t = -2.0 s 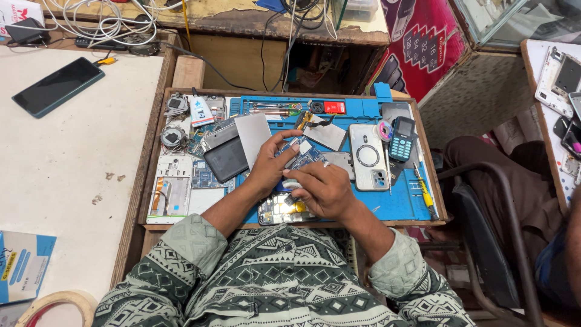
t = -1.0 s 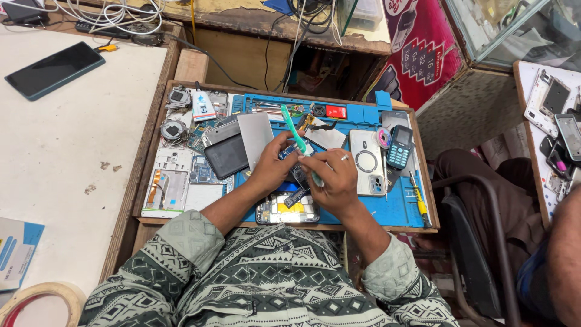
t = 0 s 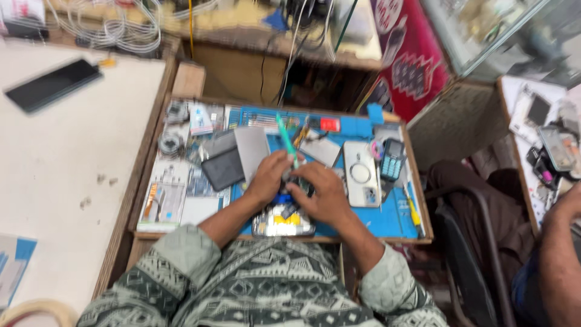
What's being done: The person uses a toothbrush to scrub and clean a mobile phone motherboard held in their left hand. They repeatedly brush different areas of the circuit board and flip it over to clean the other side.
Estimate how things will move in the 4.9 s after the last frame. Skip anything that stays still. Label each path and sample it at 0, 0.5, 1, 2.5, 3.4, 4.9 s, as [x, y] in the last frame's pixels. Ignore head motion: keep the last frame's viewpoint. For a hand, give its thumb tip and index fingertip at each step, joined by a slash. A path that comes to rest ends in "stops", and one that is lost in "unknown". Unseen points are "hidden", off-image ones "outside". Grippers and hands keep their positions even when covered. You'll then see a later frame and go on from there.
right hand: [290, 186]/[294, 172] [289, 190]/[292, 175] [289, 190]/[292, 176] [295, 186]/[300, 173] [300, 182]/[299, 170] [303, 189]/[296, 171]

